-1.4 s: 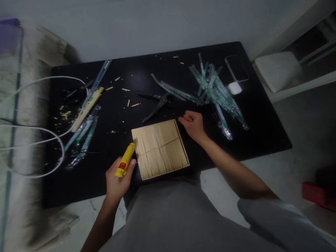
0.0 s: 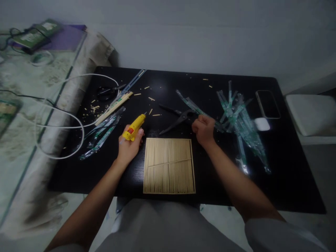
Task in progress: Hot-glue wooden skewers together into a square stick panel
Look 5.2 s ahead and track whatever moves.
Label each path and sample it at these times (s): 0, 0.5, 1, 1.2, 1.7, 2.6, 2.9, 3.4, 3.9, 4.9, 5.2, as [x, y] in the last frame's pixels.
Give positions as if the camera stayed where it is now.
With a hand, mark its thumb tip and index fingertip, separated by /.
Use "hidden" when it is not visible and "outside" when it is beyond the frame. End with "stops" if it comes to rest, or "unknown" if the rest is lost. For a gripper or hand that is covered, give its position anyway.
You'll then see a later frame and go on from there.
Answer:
yellow hot glue gun: [134, 127] [136, 128] [129, 127] [124, 138] [119, 183] [121, 207] [120, 206] [121, 204] [121, 200] [125, 177] [128, 166]
left hand: [142, 130]/[139, 132] [144, 130]/[140, 131] [135, 128]/[137, 134] [128, 137]/[132, 145] [123, 185]/[123, 186] [121, 210]/[117, 216] [122, 209]/[115, 217] [122, 206]/[115, 216] [124, 203]/[118, 212] [130, 180]/[117, 200] [133, 170]/[118, 188]

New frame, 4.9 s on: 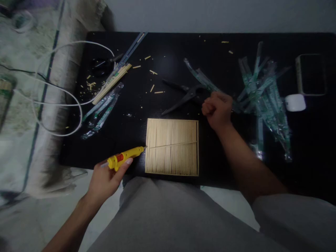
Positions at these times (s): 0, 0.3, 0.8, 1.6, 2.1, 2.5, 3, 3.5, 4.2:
yellow hot glue gun: [125, 157] [127, 146] [133, 118] [142, 108] [143, 116] [142, 125] [141, 134] [140, 143] [140, 155]
left hand: [130, 160]/[118, 177] [132, 150]/[118, 167] [139, 124]/[117, 132] [145, 114]/[126, 115] [145, 121]/[128, 123] [145, 131]/[128, 132] [145, 140]/[127, 142] [144, 148]/[127, 150] [143, 163]/[125, 166]

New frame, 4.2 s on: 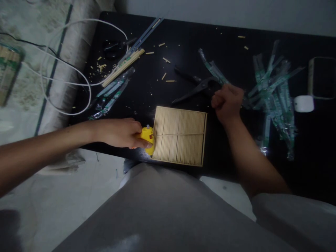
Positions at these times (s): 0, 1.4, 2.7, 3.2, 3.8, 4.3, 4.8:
yellow hot glue gun: [148, 140] [131, 147] [131, 143] [133, 138] [132, 138] [131, 138] [133, 131]
left hand: [151, 147]/[132, 149] [135, 148]/[129, 164] [135, 143]/[131, 161] [136, 137]/[134, 154] [136, 138]/[133, 155] [135, 137]/[132, 154] [138, 133]/[133, 148]

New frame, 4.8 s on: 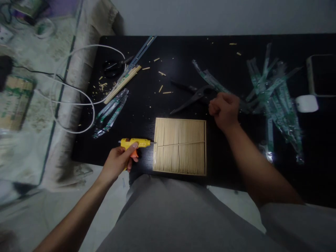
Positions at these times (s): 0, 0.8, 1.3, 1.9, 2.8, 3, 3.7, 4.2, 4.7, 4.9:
yellow hot glue gun: [134, 144] [135, 146] [135, 141] [136, 131] [135, 126] [135, 129] [134, 127] [133, 130] [132, 140] [132, 146]
left hand: [139, 146]/[136, 161] [137, 145]/[136, 162] [138, 142]/[136, 157] [139, 129]/[137, 145] [138, 125]/[137, 140] [138, 128]/[136, 143] [136, 128]/[137, 140] [135, 130]/[133, 145] [135, 141]/[130, 157] [135, 148]/[128, 163]

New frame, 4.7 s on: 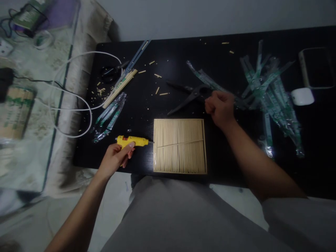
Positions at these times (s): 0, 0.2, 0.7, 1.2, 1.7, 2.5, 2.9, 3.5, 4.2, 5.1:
yellow hot glue gun: [132, 142] [132, 148] [133, 159] [133, 164] [132, 167] [135, 159] [135, 143] [137, 128] [135, 147] [135, 166]
left hand: [135, 143]/[130, 159] [135, 149]/[128, 165] [136, 160]/[126, 175] [135, 166]/[126, 179] [134, 169]/[129, 184] [137, 160]/[135, 177] [138, 144]/[137, 159] [138, 126]/[139, 143] [139, 147]/[136, 163] [137, 166]/[133, 186]

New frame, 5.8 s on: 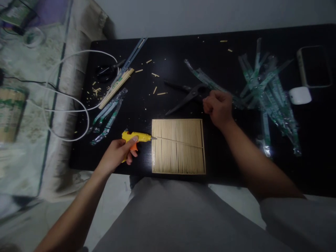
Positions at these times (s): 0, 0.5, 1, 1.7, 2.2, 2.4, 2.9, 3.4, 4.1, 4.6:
yellow hot glue gun: [136, 138] [136, 130] [133, 150] [136, 162] [133, 165] [133, 166] [132, 165] [131, 164] [133, 164] [135, 170]
left hand: [138, 137]/[136, 153] [139, 129]/[137, 146] [135, 150]/[131, 167] [137, 167]/[132, 174] [133, 170]/[129, 178] [134, 170]/[127, 179] [134, 169]/[124, 177] [133, 170]/[127, 177] [136, 165]/[131, 182] [136, 170]/[129, 189]
right hand: [200, 95]/[215, 107] [200, 96]/[216, 107] [200, 96]/[215, 107] [197, 99]/[207, 108] [197, 99]/[208, 107] [196, 98]/[208, 107] [195, 98]/[208, 107] [194, 97]/[209, 106] stops

